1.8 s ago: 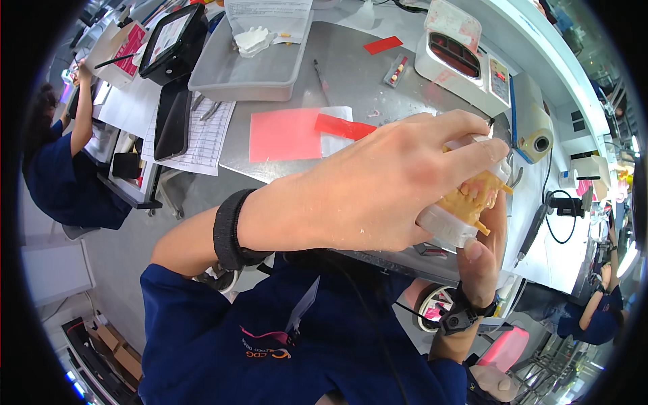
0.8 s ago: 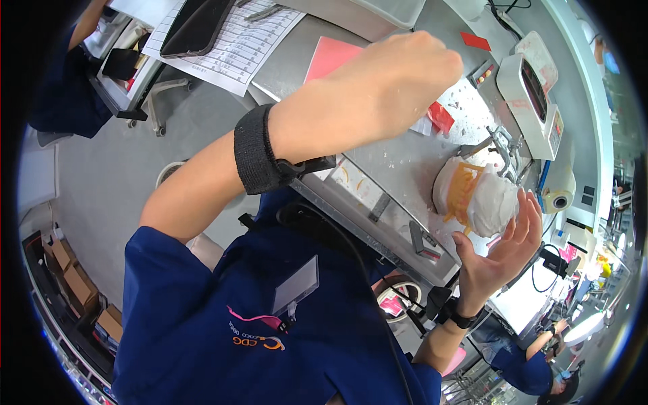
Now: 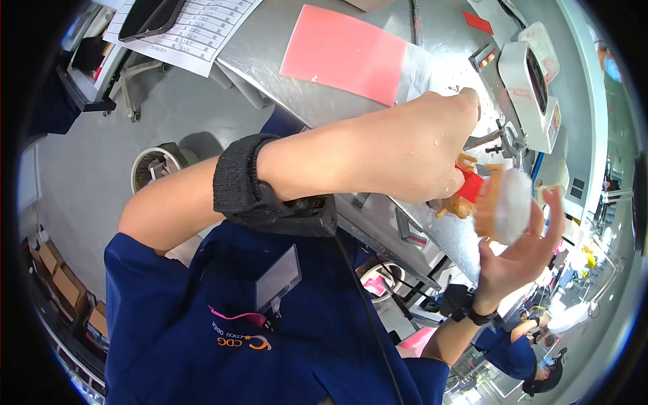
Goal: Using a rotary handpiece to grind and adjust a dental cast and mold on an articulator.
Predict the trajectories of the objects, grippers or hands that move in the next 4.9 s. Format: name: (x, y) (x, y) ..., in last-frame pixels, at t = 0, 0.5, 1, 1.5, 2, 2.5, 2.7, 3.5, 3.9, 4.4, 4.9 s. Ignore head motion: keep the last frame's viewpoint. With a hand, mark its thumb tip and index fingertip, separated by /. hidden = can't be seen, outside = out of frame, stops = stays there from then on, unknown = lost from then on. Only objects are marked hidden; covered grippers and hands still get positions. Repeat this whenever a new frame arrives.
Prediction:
metal articulator with yellow dental casts: (488, 194) (480, 194) (486, 199) (511, 178) (485, 169) stops
long creased red articulating paper strip: (468, 183) (462, 172) (465, 178) (441, 137) (413, 99) stops
black rotary handpiece: (511, 262) (511, 262) (511, 262) (511, 262) (536, 261) (556, 201) (551, 201) (546, 200) (551, 199) (550, 198) (548, 202)
left hand: (447, 167)/(460, 127) (453, 173)/(444, 143) (447, 163)/(449, 122) (528, 157)/(581, 176) (506, 155)/(535, 122) (509, 150)/(525, 125) (505, 148)/(521, 127) stops
right hand: (477, 231)/(553, 188) (451, 224)/(539, 204) (467, 227)/(538, 206) (546, 219)/(550, 211) (535, 252)/(531, 256) (537, 179)/(554, 176) (535, 177)/(546, 178) (529, 174)/(543, 176) (540, 175)/(552, 176) (540, 169)/(550, 173) (536, 173)/(547, 173)

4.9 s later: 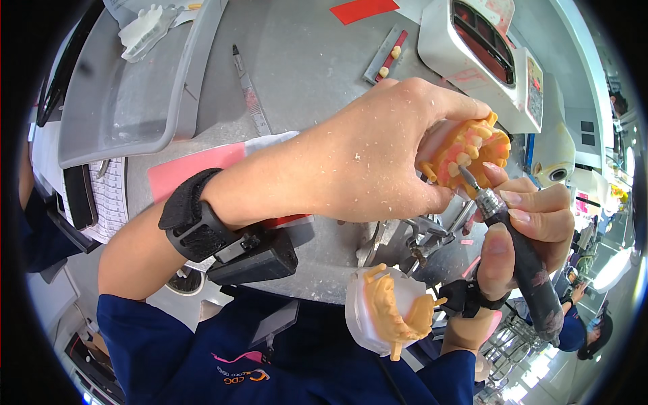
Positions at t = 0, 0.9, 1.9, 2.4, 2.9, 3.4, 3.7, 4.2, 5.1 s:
metal articulator with yellow dental casts: (423, 235) (414, 221) (476, 346) (450, 351) (417, 237) (431, 268) (417, 266) (416, 268) (440, 283)
long creased red articulating paper strip: (289, 219) (289, 219) (289, 219) (289, 219) (324, 202) (363, 280) (370, 279) (375, 266) (358, 234)
black rotary handpiece: (522, 258) (527, 266) (521, 274) (521, 274) (521, 274) hidden hidden hidden hidden
left hand: (444, 185)/(474, 133) (439, 183)/(451, 110) (422, 355)/(536, 370) (392, 343)/(504, 356) (306, 187)/(299, 169) (340, 268)/(344, 210) (364, 277)/(362, 197) (357, 273)/(355, 191) (475, 247)/(582, 243)
right hand: (491, 234)/(520, 213) (513, 272)/(516, 268) (477, 394)/(508, 257) (418, 390)/(504, 250) (372, 273)/(464, 235) (437, 340)/(565, 234) (397, 292)/(502, 250) (394, 288)/(481, 272) (567, 243)/(564, 208)

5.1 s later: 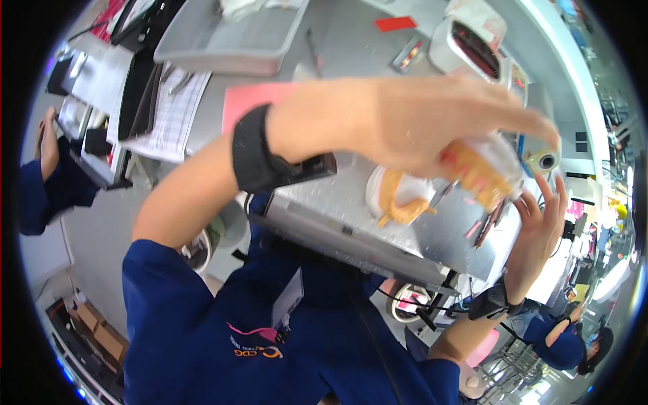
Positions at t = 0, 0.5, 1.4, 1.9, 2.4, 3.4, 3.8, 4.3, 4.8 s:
metal articulator with yellow dental casts: (451, 182) (453, 151) (423, 158) stops
long creased red articulating paper strip: (351, 152) (332, 129) stops
black rotary handpiece: hidden (543, 245) (485, 137) (487, 135) (483, 139) (485, 145) (489, 142) (489, 144) (488, 152)
left hand: (471, 156)/(542, 134) (472, 132)/(501, 81) (437, 120)/(454, 92) (439, 121)/(450, 101) (437, 121)/(448, 101) (436, 123)/(452, 93) (437, 120)/(447, 101) (437, 121)/(453, 94) (439, 120)/(454, 92)
right hand: (556, 200)/(553, 184) (544, 239)/(539, 239) (449, 150)/(480, 138) (460, 151)/(483, 143) (454, 149)/(478, 144) (455, 150)/(478, 141) (470, 142)/(488, 132) (463, 143)/(485, 131) (462, 145)/(483, 135)

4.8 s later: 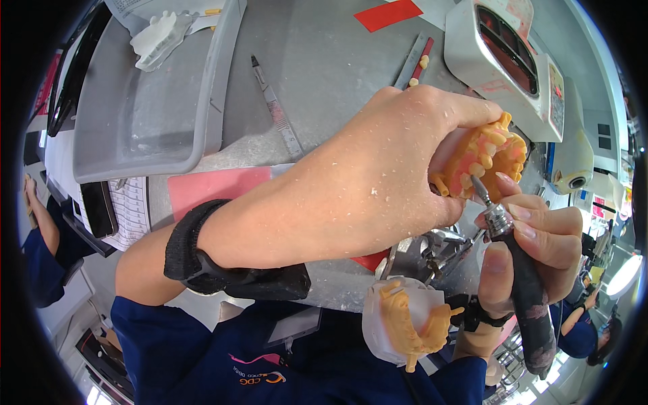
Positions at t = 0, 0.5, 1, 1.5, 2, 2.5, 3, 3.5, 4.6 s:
metal articulator with yellow dental casts: (433, 246) (436, 237) (431, 234) (511, 311) (506, 354) (490, 344) (447, 253) (460, 272) (482, 245)
long creased red articulating paper strip: (371, 260) (371, 260) (371, 260) (371, 260) (371, 260) (371, 260) (361, 223) (433, 252) (420, 221)
black rotary handpiece: (522, 275) (559, 280) (539, 260) (539, 260) (539, 260) (539, 260) (539, 260) hidden hidden
left hand: (461, 190)/(485, 136) (466, 193)/(478, 122) (439, 239)/(453, 113) (460, 347)/(579, 325) (465, 373)/(572, 377) (430, 337)/(531, 350) (340, 221)/(348, 215) (400, 270)/(403, 199) (388, 226)/(465, 155)
right hand: (490, 253)/(522, 228) (546, 267)/(549, 269) (494, 305)/(535, 277) (527, 347)/(536, 253) (512, 392)/(537, 267) (441, 375)/(543, 253) (414, 289)/(513, 250) (437, 303)/(515, 247) (529, 294)/(568, 228)

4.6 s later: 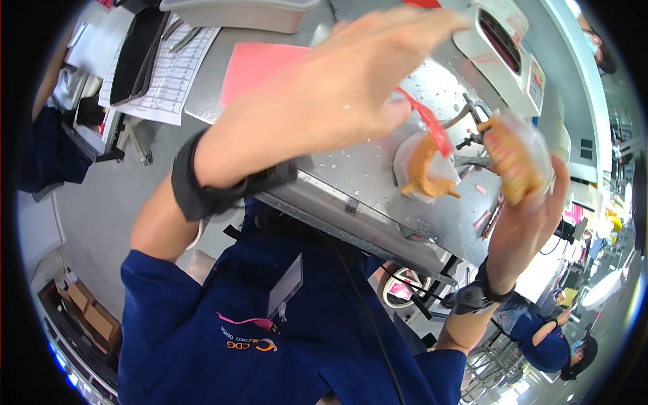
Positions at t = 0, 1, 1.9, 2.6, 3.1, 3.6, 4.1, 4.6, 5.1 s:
metal articulator with yellow dental casts: (476, 154) (448, 134) (448, 125) (448, 124) (447, 125) (448, 120) stops
long creased red articulating paper strip: (427, 122) (451, 176) stops
black rotary handpiece: hidden (535, 149) (520, 155) (521, 153) (523, 154) (522, 150) (524, 153) (526, 155) (525, 158)
left hand: (410, 100)/(460, 49) (450, 103)/(486, 66) (448, 95)/(464, 82) (445, 96)/(456, 80) (447, 94)/(459, 78) (452, 90)/(477, 75) stops
right hand: (522, 184)/(543, 149) (523, 151)/(529, 122) (481, 120)/(505, 118) (488, 115)/(507, 113) (492, 114)/(507, 111) (492, 108)/(513, 105) stops

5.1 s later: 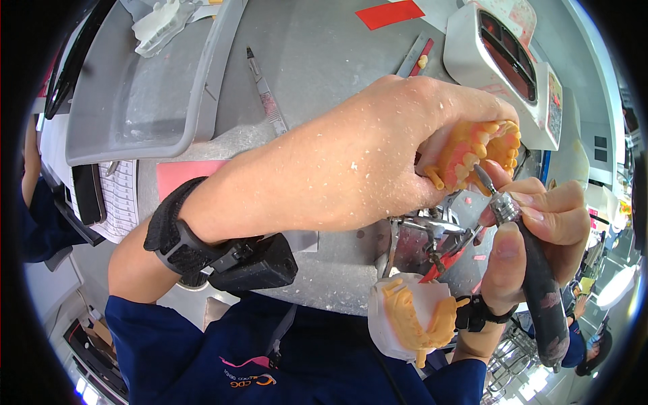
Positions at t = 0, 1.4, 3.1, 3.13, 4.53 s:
metal articulator with yellow dental casts: (435, 232) (425, 221) (461, 390) stops
black rotary handpiece: (534, 267) (545, 336) stops
left hand: (442, 180)/(484, 152) (431, 230)/(450, 105) unknown
right hand: (505, 232)/(531, 214) (495, 244)/(515, 233) (463, 381)/(526, 294) (458, 382)/(520, 294) (445, 381)/(507, 313)

